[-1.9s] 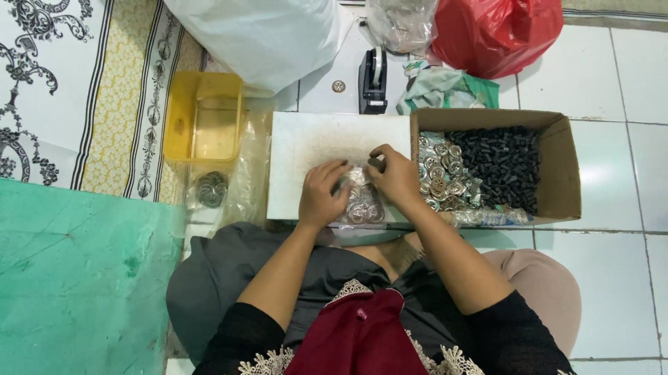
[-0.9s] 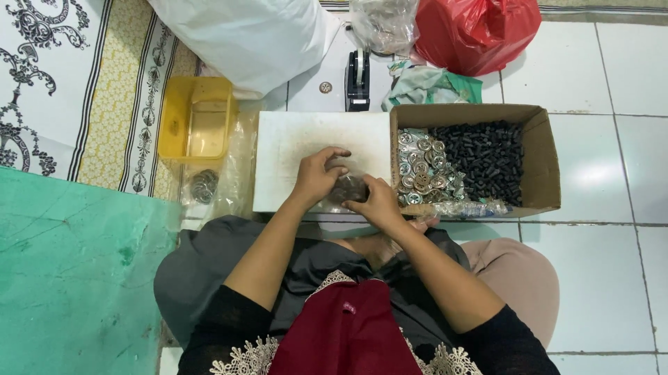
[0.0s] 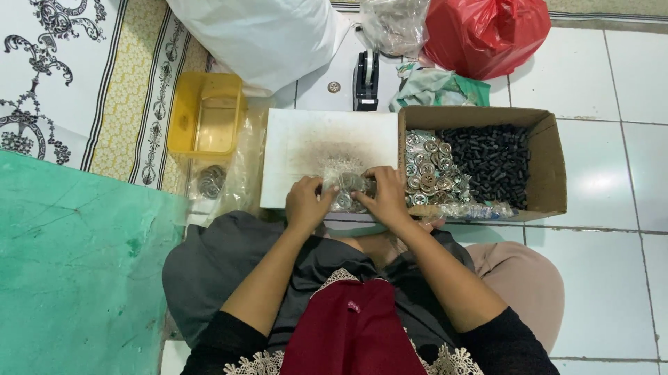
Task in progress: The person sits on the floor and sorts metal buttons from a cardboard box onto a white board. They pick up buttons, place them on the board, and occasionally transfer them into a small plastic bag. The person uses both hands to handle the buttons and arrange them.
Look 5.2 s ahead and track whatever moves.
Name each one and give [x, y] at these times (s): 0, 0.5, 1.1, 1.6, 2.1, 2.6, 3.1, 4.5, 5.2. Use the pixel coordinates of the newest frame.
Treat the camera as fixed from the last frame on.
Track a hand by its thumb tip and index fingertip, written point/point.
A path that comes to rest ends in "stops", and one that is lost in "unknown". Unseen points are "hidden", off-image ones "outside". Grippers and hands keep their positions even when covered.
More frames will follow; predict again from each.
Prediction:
small clear bag of metal buttons: [348, 186] [323, 183] [212, 198] [212, 196] [199, 189] stops
bunch of silver metal buttons: hidden hidden hidden hidden hidden hidden hidden [429, 175] [398, 180]
left hand: [333, 189]/[326, 187] [306, 180]/[301, 172] [182, 203]/[175, 201] [186, 213]/[180, 206] [233, 187]/[233, 173] [413, 191]/[420, 184] [412, 188]/[407, 191] [427, 186]/[427, 182] [404, 189]/[400, 180]
right hand: [355, 195]/[365, 176] [334, 189]/[344, 169] [215, 196]/[225, 177] [216, 208]/[211, 177] [396, 179]/[397, 161] [438, 183]/[436, 171] [424, 196]/[421, 182] [438, 181]/[444, 170] [407, 187]/[411, 170]

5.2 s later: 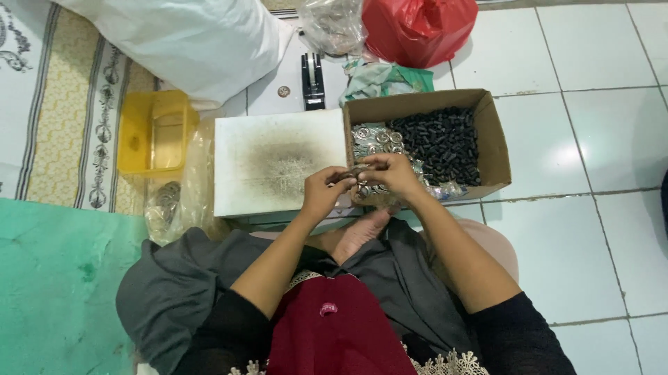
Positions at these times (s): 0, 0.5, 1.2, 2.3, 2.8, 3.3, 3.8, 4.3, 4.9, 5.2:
bunch of silver metal buttons: [354, 173] [298, 172] [302, 167] [294, 166] stops
bunch of silver metal buttons: hidden hidden hidden [382, 176] [382, 158] [370, 155] [300, 171] [291, 176] stops
left hand: [356, 180]/[352, 171] [293, 181]/[285, 173] [307, 167]/[307, 156] [371, 175]/[372, 176] [376, 165]/[376, 157] [368, 162]/[364, 158] [293, 178]/[288, 170] [273, 171]/[268, 159] [387, 179]/[393, 174] [378, 183]/[379, 177]
right hand: [359, 177]/[363, 161] [299, 178]/[303, 165] [378, 159]/[373, 147] [386, 180]/[383, 174] [383, 163]/[389, 150] [375, 160]/[382, 138] [310, 169]/[309, 156] [337, 164]/[331, 155] [397, 176]/[392, 166] [391, 185]/[385, 168]

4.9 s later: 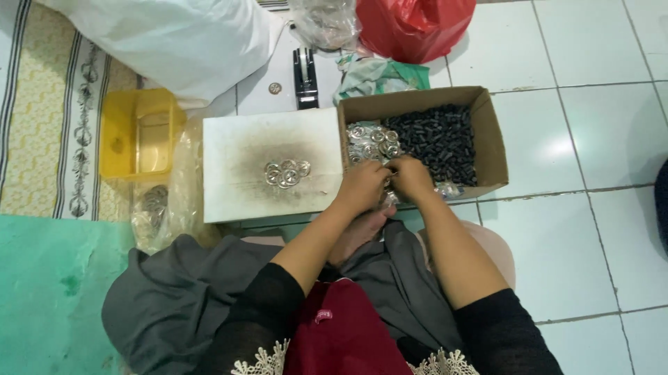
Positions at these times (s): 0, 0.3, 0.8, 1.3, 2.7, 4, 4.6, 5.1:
bunch of silver metal buttons: hidden hidden hidden [384, 176] [353, 161] [283, 177] stops
left hand: [381, 181]/[388, 175] [372, 183]/[373, 177] [372, 181]/[372, 182] [372, 180]/[372, 180] [352, 168]/[350, 159] [270, 184]/[266, 174] [368, 178]/[373, 177] [363, 178]/[363, 182]
right hand: [391, 177]/[386, 166] [386, 185]/[379, 168] [385, 185]/[382, 177] [393, 176]/[390, 172] [359, 164]/[362, 152] [315, 170]/[309, 159] [387, 170]/[382, 161] [383, 188]/[378, 176]

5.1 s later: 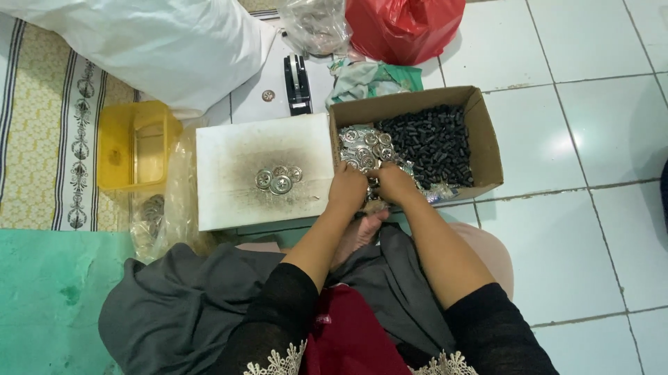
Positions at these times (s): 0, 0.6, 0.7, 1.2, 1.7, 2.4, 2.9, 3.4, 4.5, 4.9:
bunch of silver metal buttons: hidden [370, 166] [367, 165] [366, 160] [355, 154] [288, 171] [288, 171] [287, 171] [275, 173] [275, 173]
left hand: [357, 182]/[357, 187] [365, 173]/[365, 164] [368, 171]/[365, 162] [366, 165]/[362, 147] [352, 163]/[347, 150] [264, 182]/[255, 171] [260, 177]/[255, 165] [284, 176]/[282, 164] [368, 173]/[369, 168] [365, 174]/[368, 170]
right hand: [377, 192]/[372, 180] [371, 175]/[375, 165] [371, 175]/[374, 165] [376, 162]/[375, 149] [364, 155]/[368, 152] [289, 169]/[292, 158] [289, 172]/[287, 155] [354, 170]/[349, 158] [388, 173]/[383, 168] [384, 177]/[383, 166]

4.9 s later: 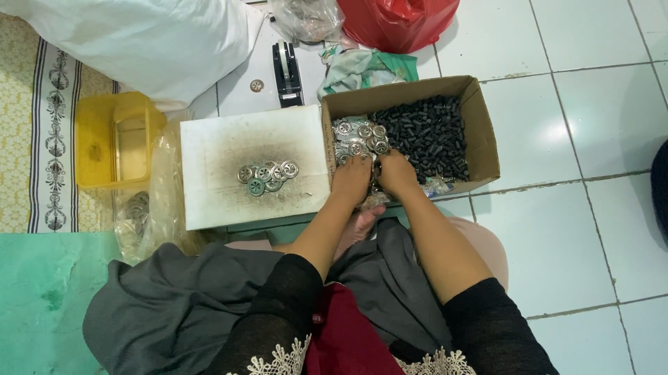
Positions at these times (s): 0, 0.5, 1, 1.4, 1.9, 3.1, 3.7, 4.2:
bunch of silver metal buttons: hidden [377, 169] [372, 160] [320, 170] [265, 182] [269, 178] stops
left hand: [360, 173]/[364, 168] [363, 178]/[371, 167] [363, 167]/[370, 153] [318, 179]/[309, 159] [260, 197]/[242, 177] [250, 190]/[250, 176] [332, 186]/[337, 178] [357, 175]/[359, 159]
right hand: [380, 175]/[379, 163] [384, 168]/[378, 161] [377, 163]/[378, 155] [325, 177]/[326, 161] [266, 189]/[273, 166] [277, 181]/[276, 171] [368, 169]/[364, 161] [365, 171]/[368, 168]

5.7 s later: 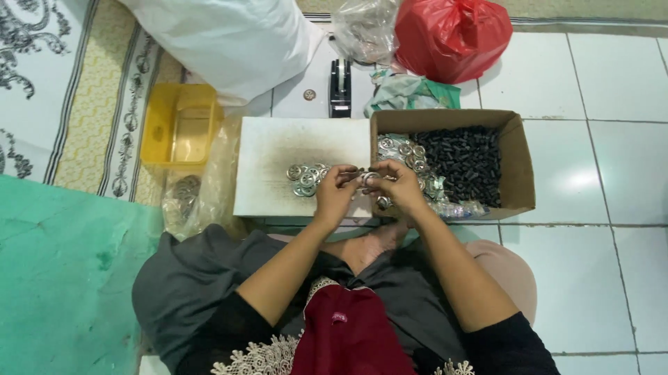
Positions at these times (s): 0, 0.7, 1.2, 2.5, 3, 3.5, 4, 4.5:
bunch of silver metal buttons: [362, 178] [312, 184] [311, 180] stops
left hand: [360, 179]/[354, 168] [307, 192]/[295, 180] [307, 186]/[298, 176] [300, 180]/[291, 166] [393, 197]/[399, 189] [395, 182]/[392, 165] [397, 180]/[397, 179] [403, 176]/[402, 179]
right hand: [367, 182]/[372, 168] [309, 197]/[311, 174] [312, 181]/[318, 171] [384, 176]/[385, 159] [413, 188]/[411, 179] [404, 188]/[402, 165] [407, 182]/[405, 177] [413, 180]/[411, 176]

